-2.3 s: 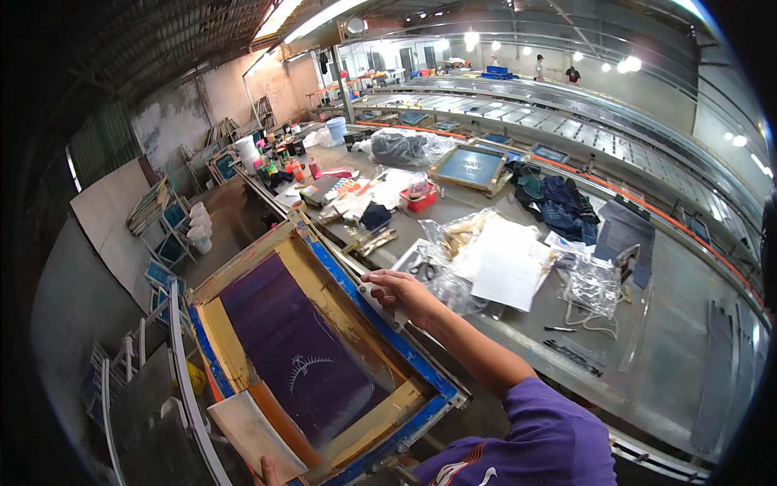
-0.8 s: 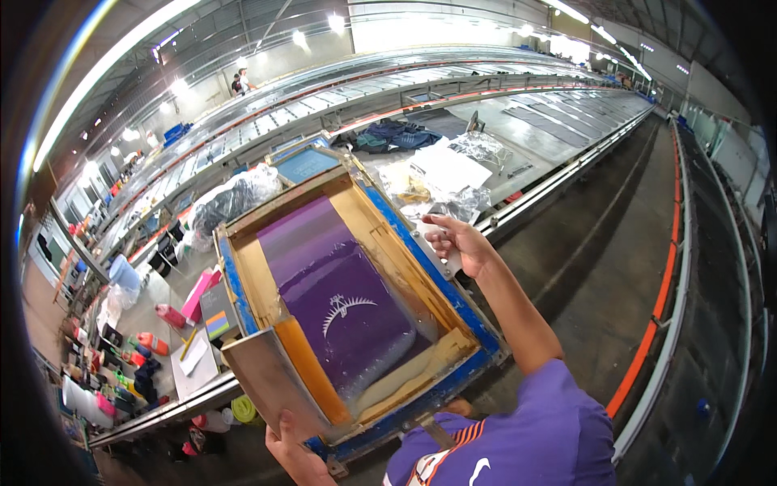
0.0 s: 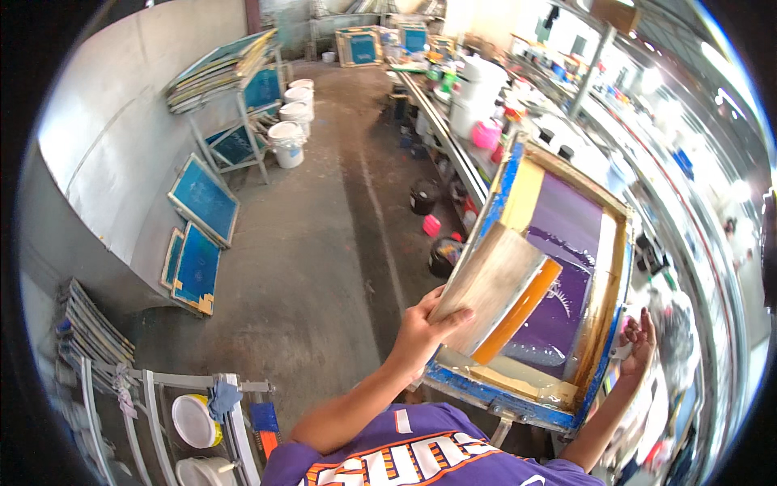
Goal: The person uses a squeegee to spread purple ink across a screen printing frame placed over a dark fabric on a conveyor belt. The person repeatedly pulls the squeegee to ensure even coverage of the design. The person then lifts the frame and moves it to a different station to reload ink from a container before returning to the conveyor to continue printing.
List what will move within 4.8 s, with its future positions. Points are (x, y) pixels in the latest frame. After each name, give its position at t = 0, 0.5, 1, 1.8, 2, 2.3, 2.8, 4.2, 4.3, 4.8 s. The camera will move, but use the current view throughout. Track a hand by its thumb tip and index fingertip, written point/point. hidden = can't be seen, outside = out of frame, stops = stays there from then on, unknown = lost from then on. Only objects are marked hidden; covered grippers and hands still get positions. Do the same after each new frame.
blue-edged wooden screen printing frame with purple mesh: (549, 282) (420, 136) (377, 89) (353, 52) (351, 47) (350, 40) (329, 44) (377, 21) (386, 20) (418, 23)
wooden squeegee with orange blade: (500, 292) (371, 143) (342, 94) (330, 55) (326, 53) (322, 47) (298, 48) (356, 21) (366, 21) (405, 21)
left hand: (468, 314)/(464, 296) (349, 153)/(354, 162) (324, 98)/(328, 106) (319, 58)/(321, 64) (317, 54)/(318, 58) (314, 47)/(315, 50) (297, 48)/(292, 54) (355, 19)/(353, 22) (362, 19)/(362, 21) (401, 18)/(401, 21)
right hand: (648, 316)/(641, 306) (534, 149)/(530, 149) (461, 96)/(462, 100) (413, 49)/(414, 52) (403, 44)/(403, 47) (382, 37)/(381, 39) (347, 32)/(345, 34) (392, 20)/(391, 20) (399, 21)/(398, 21) (428, 25)/(428, 26)

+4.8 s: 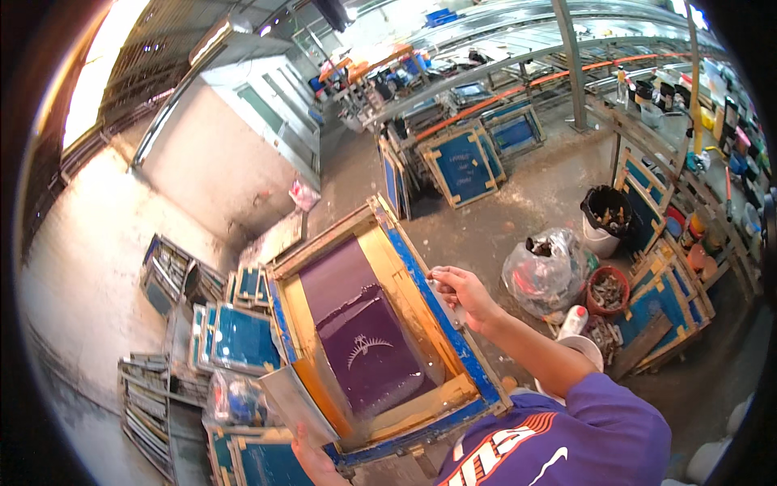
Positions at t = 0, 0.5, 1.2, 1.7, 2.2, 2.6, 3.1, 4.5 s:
blue-edged wooden screen printing frame with purple mesh: (370, 334) (376, 212) (430, 146) (485, 151) (527, 149) (543, 154) (539, 141) (539, 141)
wooden squeegee with orange blade: (306, 401) (319, 261) (413, 141) (475, 135) (515, 134) (529, 146) (532, 154) (535, 115)
clear plastic bottle with yellow band and black cap: hidden hidden hidden (569, 65) (569, 65) (569, 65) (577, 65) (407, 202)
left hand: (297, 423)/(298, 414) (308, 274)/(310, 274) (399, 142)/(408, 146) (464, 132)/(471, 139) (507, 129)/(510, 137) (518, 139)/(521, 145) (522, 145)/(522, 156) (524, 120)/(527, 116)
right hand: (435, 272)/(429, 277) (440, 182)/(436, 184) (482, 166)/(492, 165) (517, 197)/(526, 202) (543, 195)/(546, 204) (540, 192)/(542, 200) (583, 86)/(604, 87) (416, 216)/(417, 232)

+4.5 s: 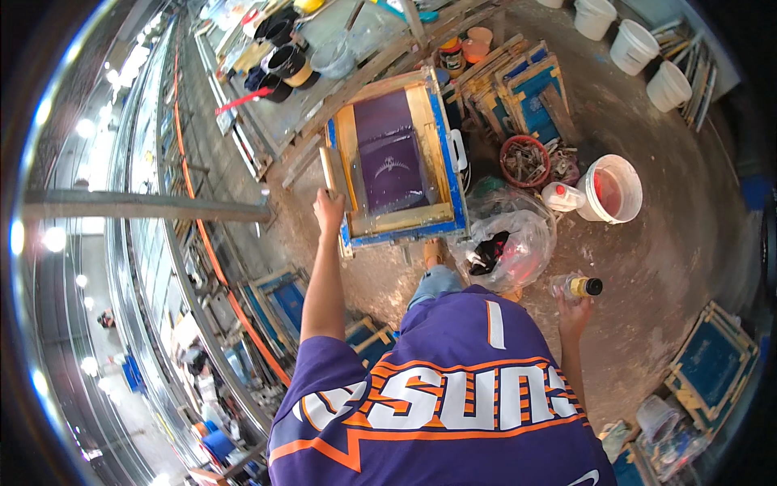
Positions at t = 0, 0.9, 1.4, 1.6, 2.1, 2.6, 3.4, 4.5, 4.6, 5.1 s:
wooden squeegee with orange blade: (333, 176) (379, 189) (422, 189) (423, 207) (395, 237) (357, 200) (352, 192) (364, 195) (390, 189) (380, 192)
clear plastic bottle with yellow band and black cap: (575, 287) (563, 290) (567, 284) (556, 288) (550, 286) (520, 237) (432, 203) (449, 203) (460, 200) (555, 246)
left hand: (340, 193)/(330, 192) (369, 213)/(364, 202) (401, 203)/(409, 188) (399, 207)/(416, 199) (375, 248)/(387, 233) (366, 225)/(360, 216) (358, 216)/(353, 210) (374, 209)/(368, 212) (394, 203)/(389, 205) (387, 206)/(380, 205)
right hand: (558, 290)/(579, 274) (547, 291)/(565, 283) (550, 288)/(568, 278) (540, 290)/(558, 280) (536, 289)/(554, 277) (512, 248)/(530, 221) (465, 204)/(455, 187) (468, 214)/(466, 186) (481, 215)/(482, 185) (546, 259)/(564, 238)

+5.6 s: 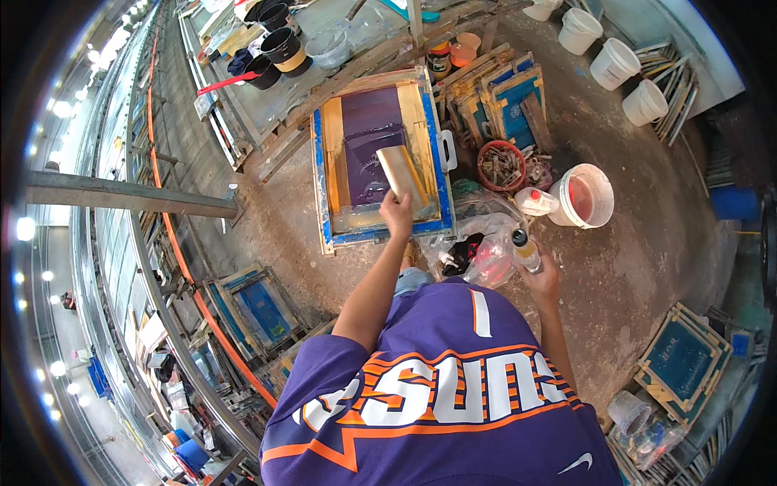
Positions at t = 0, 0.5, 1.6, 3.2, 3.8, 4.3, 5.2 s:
blue-edged wooden screen printing frame with purple mesh: (379, 156) (379, 156) (379, 156) (379, 156) (379, 156) (379, 156) (435, 197)
wooden squeegee with orange blade: (401, 176) (326, 196) (339, 190) (410, 186) (380, 197) (341, 191) (389, 216)
clear plastic bottle with yellow band and black cap: (526, 250) (501, 239) (483, 226) (483, 197) (271, 85) (256, 85) (256, 85)
left hand: (408, 190)/(402, 192) (335, 211)/(328, 213) (346, 207)/(340, 210) (413, 198)/(405, 202) (381, 215)/(376, 217) (337, 204)/(335, 207) (372, 219)/(376, 225)
right hand: (516, 262)/(534, 239) (503, 255)/(512, 224) (496, 245)/(496, 210) (482, 217)/(491, 185) (282, 101)/(286, 76) (317, 100)/(322, 75) (533, 219)/(527, 225)

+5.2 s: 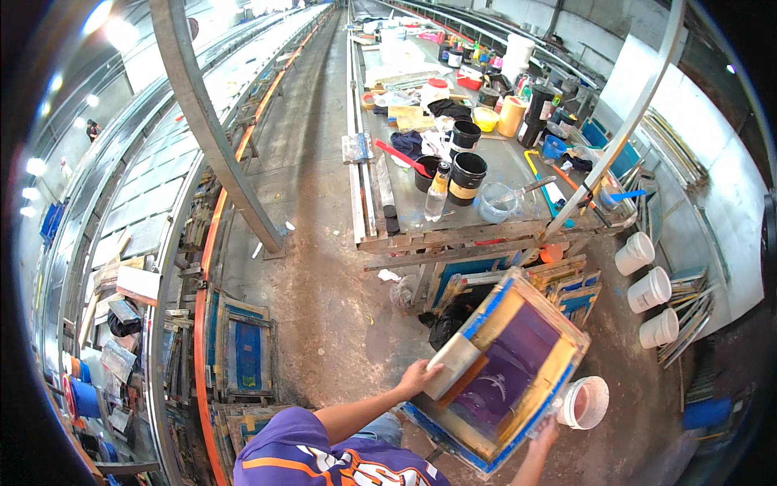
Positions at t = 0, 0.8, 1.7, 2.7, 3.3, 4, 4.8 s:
blue-edged wooden screen printing frame with purple mesh: (500, 371) (467, 327) (292, 97) (319, 53) (324, 36) (322, 31) (320, 23)
wooden squeegee with orange blade: (455, 368) (388, 287) (247, 120) (294, 58) (304, 36) (305, 26) (307, 23)
left hand: (444, 365)/(436, 368) (343, 276)/(369, 287) (231, 123)/(243, 128) (283, 59)/(289, 64) (298, 36)/(302, 42) (300, 26)/(305, 30) (302, 24)/(305, 27)
right hand: (557, 411)/(550, 415) (632, 386)/(610, 372) (395, 78)/(386, 85) (378, 47)/(376, 51) (373, 30)/(371, 34) (364, 24)/(364, 27) (351, 18)/(350, 20)

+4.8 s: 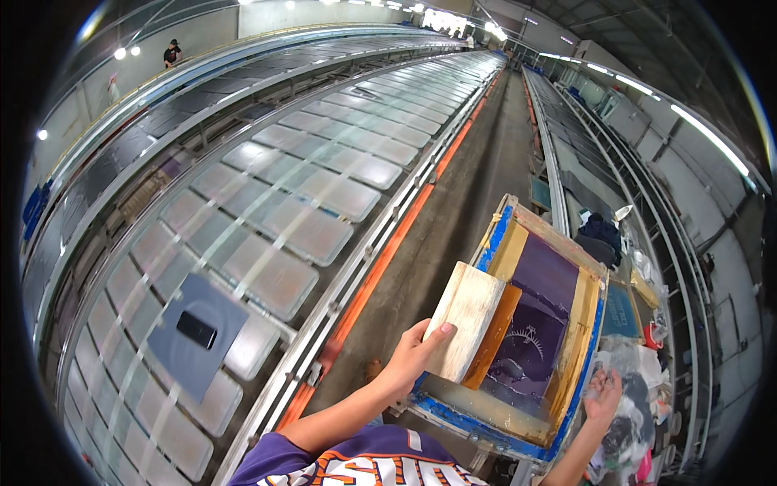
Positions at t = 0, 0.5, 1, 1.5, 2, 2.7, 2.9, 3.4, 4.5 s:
blue-edged wooden screen printing frame with purple mesh: (524, 334) (556, 246) (551, 181) (547, 148) (561, 157) (561, 135) (561, 131) (563, 132) (570, 145)
wooden squeegee with orange blade: (474, 324) (523, 220) (525, 160) (526, 131) (543, 137) (547, 119) (548, 116) (551, 117) (562, 136)
left hand: (449, 323)/(454, 327) (507, 210)/(507, 224) (514, 153)/(514, 163) (517, 126)/(518, 134) (538, 130)/(537, 140) (543, 114)/(542, 122) (543, 111)/(542, 119) (547, 113)/(546, 120) (560, 131)/(558, 136)
right hand: (615, 368)/(606, 368) (627, 309)/(620, 312) (609, 226)/(604, 230) (597, 182)/(593, 184) (601, 193)/(596, 193) (595, 162)/(592, 163) (593, 155)/(591, 156) (590, 153)/(587, 153) (577, 155)/(576, 159)

